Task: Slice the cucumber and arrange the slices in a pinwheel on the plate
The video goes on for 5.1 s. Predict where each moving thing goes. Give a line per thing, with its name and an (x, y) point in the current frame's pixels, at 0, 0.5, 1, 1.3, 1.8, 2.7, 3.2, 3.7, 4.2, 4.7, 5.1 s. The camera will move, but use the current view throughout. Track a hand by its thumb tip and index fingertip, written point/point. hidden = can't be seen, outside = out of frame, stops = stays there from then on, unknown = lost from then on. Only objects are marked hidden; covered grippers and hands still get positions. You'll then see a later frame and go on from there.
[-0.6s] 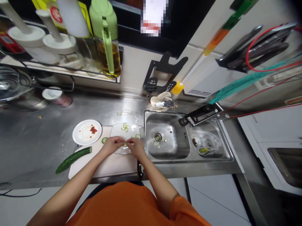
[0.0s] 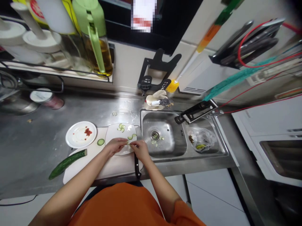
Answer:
thin cucumber slice: (128, 143) (132, 136) stops
left hand: (129, 142)/(128, 141) (129, 136)/(129, 136) (129, 135)/(130, 135) (130, 135)/(130, 135) (129, 135)/(130, 135) (130, 135)/(130, 135) (130, 134)/(131, 136) (125, 134)/(125, 135) (100, 142)/(101, 141) (100, 142)/(101, 141) (100, 143)/(100, 143)
right hand: (131, 144)/(129, 145) (136, 139)/(136, 136) (136, 139)/(135, 137) (136, 138)/(136, 137) (136, 138)/(135, 137) (135, 138)/(134, 138) (135, 138)/(134, 139) (136, 139)/(135, 141) (131, 147)/(131, 148) (130, 147)/(129, 149) (127, 147)/(126, 148)

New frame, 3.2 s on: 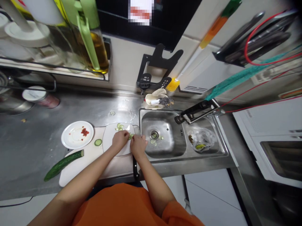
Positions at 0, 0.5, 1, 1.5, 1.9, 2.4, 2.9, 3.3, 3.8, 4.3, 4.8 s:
thin cucumber slice: (98, 143) (98, 143) (98, 143) (98, 142) (98, 142) (113, 146) (117, 144) (118, 147) (118, 149) stops
left hand: (128, 134)/(129, 136) (123, 135)/(123, 135) (97, 142)/(98, 141) (97, 142)/(98, 141) (97, 143)/(97, 143) (112, 144)/(113, 144) (117, 143)/(116, 141) (116, 146)/(117, 146) stops
right hand: (134, 138)/(133, 139) (135, 140)/(134, 141) (129, 147)/(129, 148) (128, 148)/(127, 150) (125, 148)/(123, 148) (116, 144)/(114, 144) (120, 145)/(118, 146) (123, 148)/(122, 146) (122, 149)/(121, 149) (120, 156)/(118, 154) (120, 157)/(119, 155)

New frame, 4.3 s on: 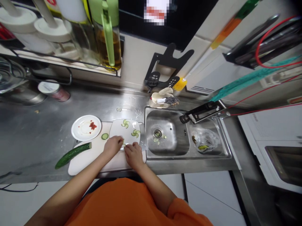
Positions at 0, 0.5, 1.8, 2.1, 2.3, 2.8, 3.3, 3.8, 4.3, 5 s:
thin cucumber slice: (105, 136) (105, 136) (105, 136) (105, 136) (106, 137) (110, 142) (118, 140) (122, 141) (123, 144) (123, 144)
left hand: (121, 141)/(123, 142) (121, 141)/(123, 143) (105, 137)/(105, 135) (105, 138)/(105, 136) (105, 138)/(105, 136) (110, 141)/(109, 140) (118, 136)/(118, 139) (120, 142)/(119, 140) (120, 145)/(119, 145) (119, 146)/(120, 145)
right hand: (126, 151)/(124, 149) (125, 151)/(124, 150) (126, 151)/(125, 150) (126, 150)/(124, 148) (126, 149)/(124, 147) (116, 141)/(115, 138) (122, 138)/(120, 139) (126, 140)/(123, 139) (126, 141)/(124, 142) (126, 140)/(125, 142)

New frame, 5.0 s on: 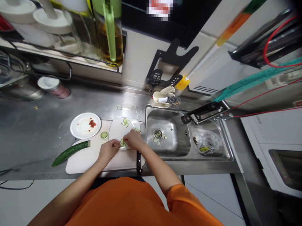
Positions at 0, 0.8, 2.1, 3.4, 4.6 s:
thin cucumber slice: (104, 134) (104, 134) (105, 134) (115, 134) (113, 131)
left hand: (119, 145)/(119, 144) (119, 144)/(120, 145) (103, 135)/(103, 136) (116, 132)/(118, 134) (110, 132)/(111, 131)
right hand: (125, 139)/(124, 141) (125, 139)/(125, 141) (128, 144)/(127, 146) (118, 133)/(116, 134) (119, 128)/(117, 130)

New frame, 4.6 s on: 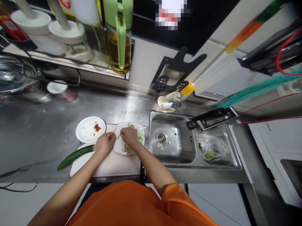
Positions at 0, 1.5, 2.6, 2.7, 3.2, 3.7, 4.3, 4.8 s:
thin cucumber slice: hidden hidden (114, 140) (115, 140) (117, 141) (118, 141) (119, 135) (119, 135)
left hand: (114, 136)/(115, 135) (110, 137)/(110, 134) (110, 142)/(109, 142) (112, 142)/(111, 141) (116, 140)/(115, 140) (118, 140)/(116, 138) (116, 134)/(117, 132) (117, 133)/(118, 133)
right hand: (123, 132)/(121, 135) (125, 140)/(122, 137) (120, 141)/(118, 138) (119, 140)/(116, 137) (121, 141)/(119, 143) (122, 141)/(120, 143) (123, 138)/(122, 136) (123, 137)/(123, 135)

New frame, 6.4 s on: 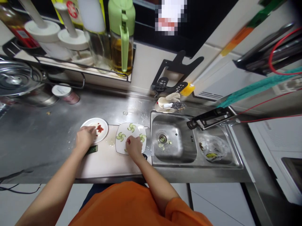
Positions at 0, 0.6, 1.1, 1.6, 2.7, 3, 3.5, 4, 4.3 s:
small red chili piece: hidden (93, 132) (118, 137) (122, 137) stops
right hand: (129, 142)/(127, 142) (129, 143)/(127, 142) (127, 138)/(125, 139) (125, 137)/(122, 136) (124, 138)/(121, 135) (125, 137)/(122, 136) (127, 138)/(123, 136) (128, 139)/(125, 137) (130, 139)/(127, 137)

